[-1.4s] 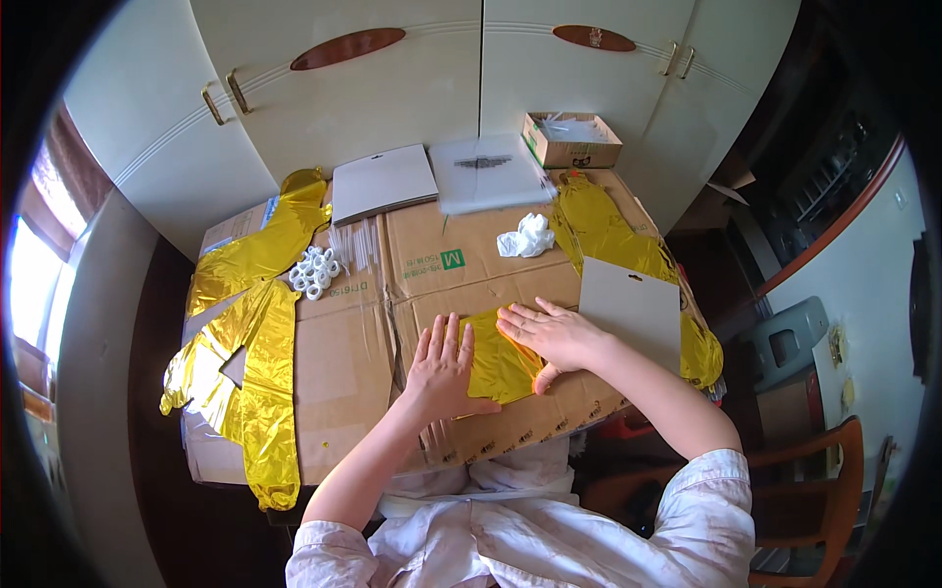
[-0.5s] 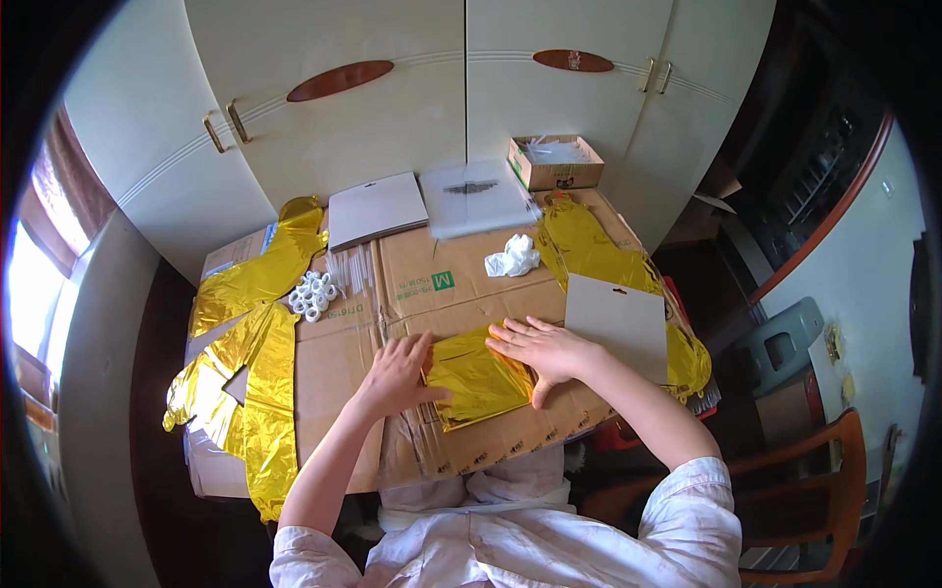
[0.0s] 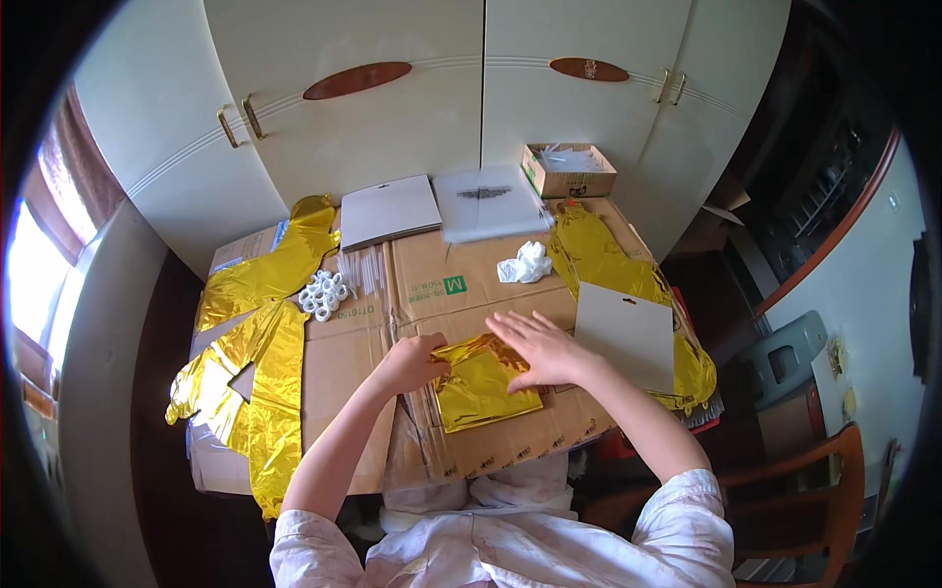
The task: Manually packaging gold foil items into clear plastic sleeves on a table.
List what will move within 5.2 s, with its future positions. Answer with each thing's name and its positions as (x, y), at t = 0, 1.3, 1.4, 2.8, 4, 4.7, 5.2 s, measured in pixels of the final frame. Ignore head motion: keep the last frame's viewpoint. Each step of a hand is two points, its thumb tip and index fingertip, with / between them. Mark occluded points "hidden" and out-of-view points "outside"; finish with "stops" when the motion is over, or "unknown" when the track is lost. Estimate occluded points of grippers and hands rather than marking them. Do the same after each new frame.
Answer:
gold foil balloon: (484, 382) (472, 371) (472, 371) (472, 371) (472, 326) (470, 346) (469, 342)
grey backing card with hang hole: (624, 338) (624, 338) (624, 338) (476, 420) stops
left hand: (449, 370)/(444, 347) (435, 452)/(451, 424) (436, 454)/(452, 425) (433, 470)/(445, 452) (502, 475)/(512, 416) (503, 474)/(511, 416) (503, 475)/(514, 426)
right hand: (510, 390)/(491, 319) (589, 405)/(585, 364) (601, 395)/(601, 350) (474, 486)/(465, 465) (490, 316)/(493, 291) (500, 348)/(499, 345) (499, 340)/(500, 337)

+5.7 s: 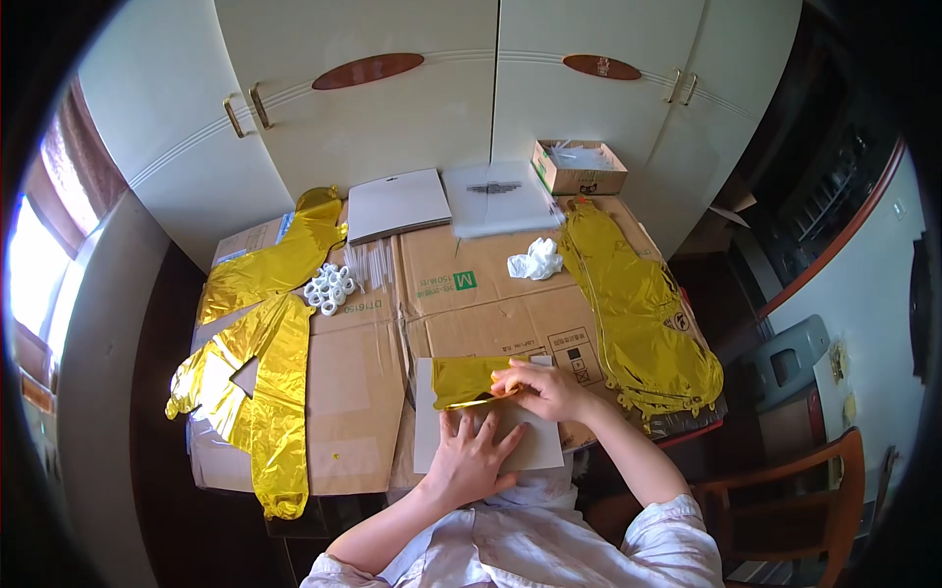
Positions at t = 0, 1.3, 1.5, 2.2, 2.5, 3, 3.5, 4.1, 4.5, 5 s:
gold foil balloon: (474, 381) (490, 394) stops
left hand: (509, 475)/(524, 428) (501, 407)/(505, 362) (505, 409)/(511, 364) (504, 416)/(522, 385) (505, 422)/(527, 405) (509, 391)/(513, 369) (511, 396)/(515, 367) (510, 391)/(520, 361) (508, 392)/(516, 357) (492, 405)/(474, 362)
right hand: (512, 394)/(507, 390) (529, 420)/(528, 410) (536, 398)/(535, 384) (524, 380)/(524, 365) (523, 393)/(525, 368) (523, 399)/(524, 371) (535, 412)/(532, 390) (523, 402)/(525, 386) stops

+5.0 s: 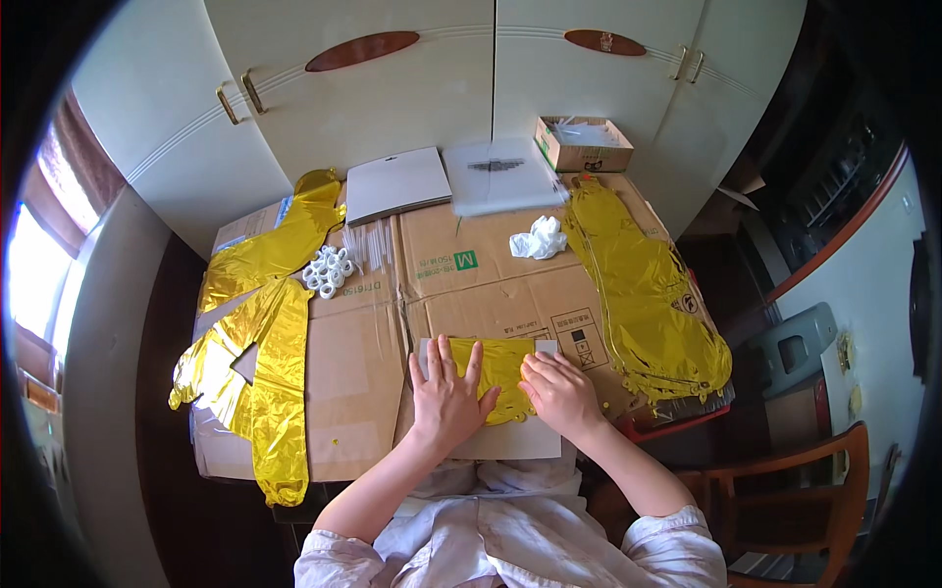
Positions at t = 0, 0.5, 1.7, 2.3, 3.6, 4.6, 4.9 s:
gold foil balloon: (487, 379) (493, 381) (488, 389) hidden (493, 394) (360, 359) (420, 375)
grey backing card with hang hole: (489, 401) (489, 401) (626, 446) (633, 325) (633, 325) (523, 367) (485, 355)
left hand: (493, 387)/(475, 343) (494, 381)/(513, 349) (502, 405)/(524, 368) unknown
right hand: (524, 383)/(528, 367) (523, 386)/(526, 366) (694, 461)/(690, 455) (618, 420)/(623, 384) (530, 375)/(526, 380) (459, 388)/(461, 385) (489, 345)/(489, 333)

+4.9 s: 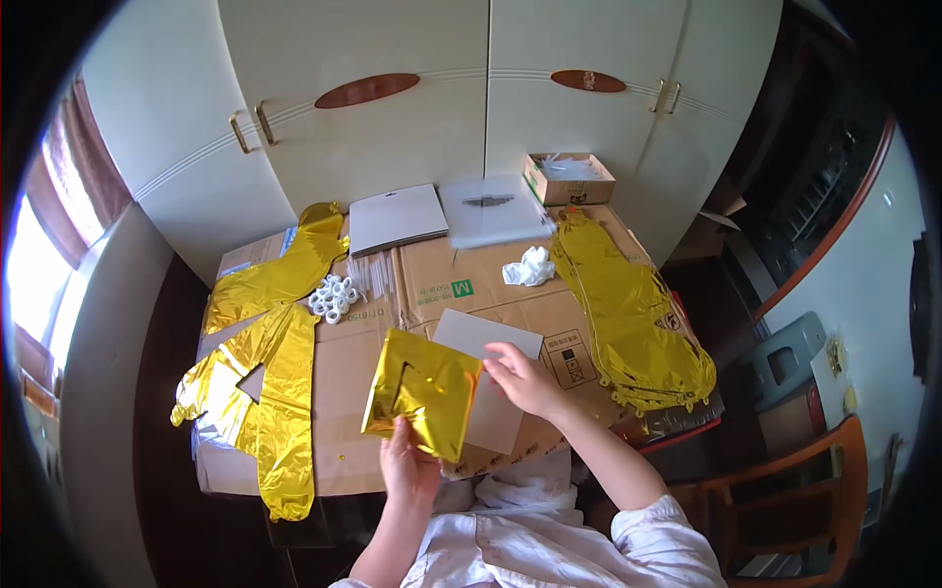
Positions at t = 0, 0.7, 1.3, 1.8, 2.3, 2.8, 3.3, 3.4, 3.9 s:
gold foil balloon: (422, 394) (459, 380) (458, 385) (467, 384) (467, 388) (467, 392) (445, 412) (419, 425) (372, 482)
grey backing card with hang hole: (483, 375) (472, 380) (471, 382) (474, 382) (472, 386) (473, 389) (452, 403) (426, 419) (376, 473)
left hand: (399, 417)/(399, 405) (438, 391)/(443, 378) (431, 418)/(432, 395) (433, 395)/(410, 373) (433, 399)/(419, 387) (433, 412)/(423, 399) (423, 447)/(415, 428) (405, 466)/(395, 444) (377, 519)/(361, 501)
right hand: (487, 365)/(486, 354) (453, 371)/(448, 334) (447, 382)/(440, 343) (448, 412)/(441, 343) (459, 425)/(435, 354) (466, 435)/(442, 382) (480, 408)/(463, 346) (489, 333)/(487, 298) (499, 245)/(493, 235)

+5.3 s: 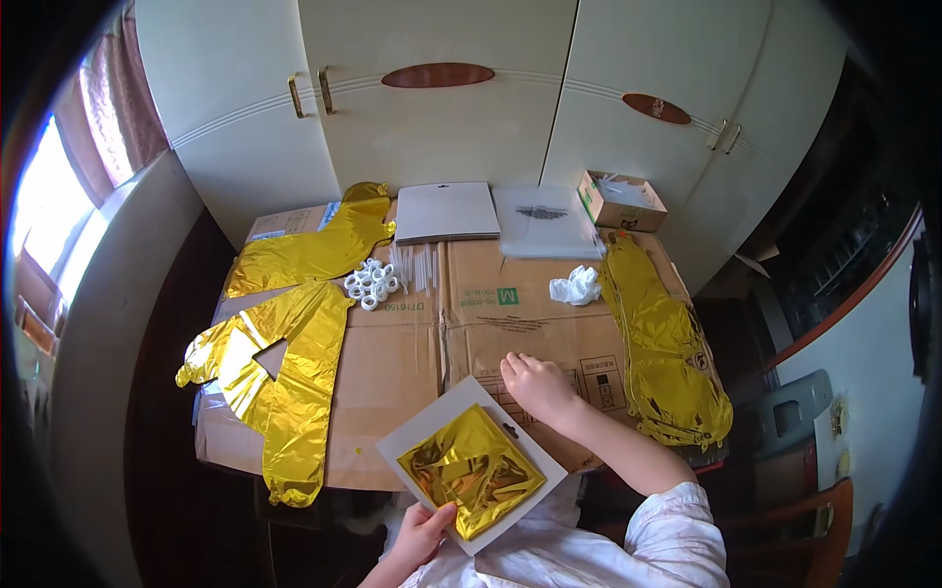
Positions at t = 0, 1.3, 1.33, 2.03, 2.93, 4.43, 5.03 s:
gold foil balloon: (471, 470) (471, 441) (471, 442) (462, 464) (476, 446) (514, 380) (523, 348)
grey backing card with hang hole: (471, 465) (471, 437) (471, 437) (459, 457) (472, 436) (509, 371) (519, 341)
clear plastic sleeve with printed text: (527, 350) (477, 419) (477, 419) (461, 445) (472, 433) (509, 371) (519, 338)
left hand: (447, 504)/(458, 499) (467, 483)/(475, 476) (467, 482)/(475, 475) (457, 521)/(467, 520) (469, 496)/(480, 505) (382, 356)/(380, 352) (385, 290)/(381, 284)
right hand: (514, 375)/(513, 367) (479, 445)/(472, 430) (476, 448)/(468, 433) (461, 497)/(448, 480) (483, 504)/(468, 475) (516, 418)/(512, 407) (539, 369)/(537, 369)

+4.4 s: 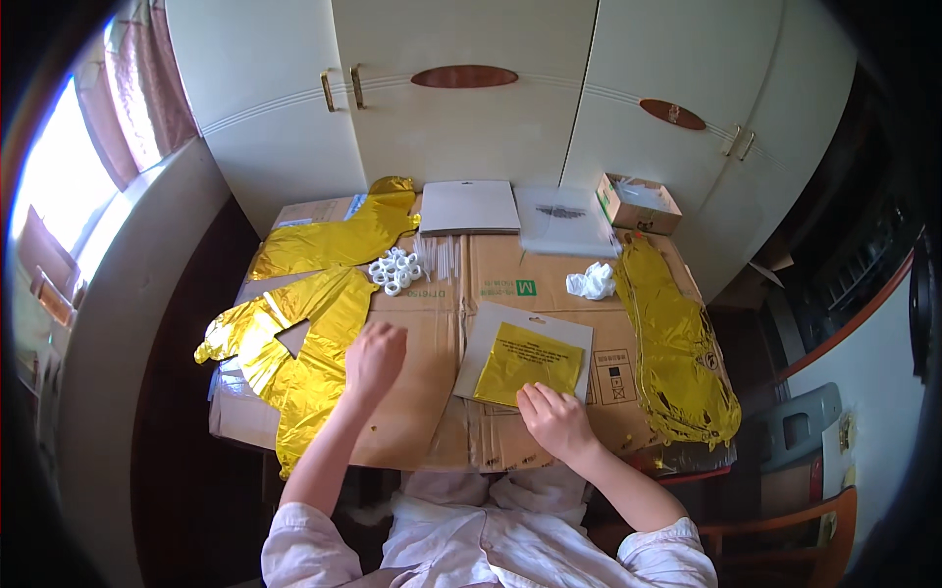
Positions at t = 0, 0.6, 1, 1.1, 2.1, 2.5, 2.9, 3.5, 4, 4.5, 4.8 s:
gold foil balloon: (530, 367) (540, 336) (531, 323) (534, 324) (533, 329) (531, 350) (530, 357) (531, 356) (541, 367) stops
grey backing card with hang hole: (525, 359) (536, 329) (530, 316) (533, 318) (532, 323) (530, 343) (529, 350) (529, 349) (540, 360) stops
clear plastic sleeve with printed text: (525, 359) (537, 326) (530, 313) (533, 315) (532, 320) (530, 342) (529, 349) (529, 349) (540, 360) stops
small white ribbon roll: hidden (397, 277) (525, 344) hidden hidden hidden hidden hidden hidden hidden hidden
clear plastic straw: hidden hidden hidden hidden hidden hidden hidden hidden hidden (428, 291) (443, 388)
left hand: (404, 339)/(402, 336) (409, 277)/(407, 271) (511, 356)/(516, 350) (511, 356)/(515, 349) (549, 401)/(520, 358) (498, 436)/(492, 403) (471, 410)/(467, 373) (496, 432)/(501, 384) (429, 279)/(415, 278) (422, 312)/(405, 310) (421, 409)/(413, 405)
right hand: (530, 405)/(527, 394) (555, 356)/(553, 356) (546, 343)/(548, 343) (546, 345)/(550, 347) (535, 354)/(541, 356) (531, 388)/(532, 386) (516, 401)/(518, 380) (520, 404)/(515, 380) (525, 416)/(533, 391) stops

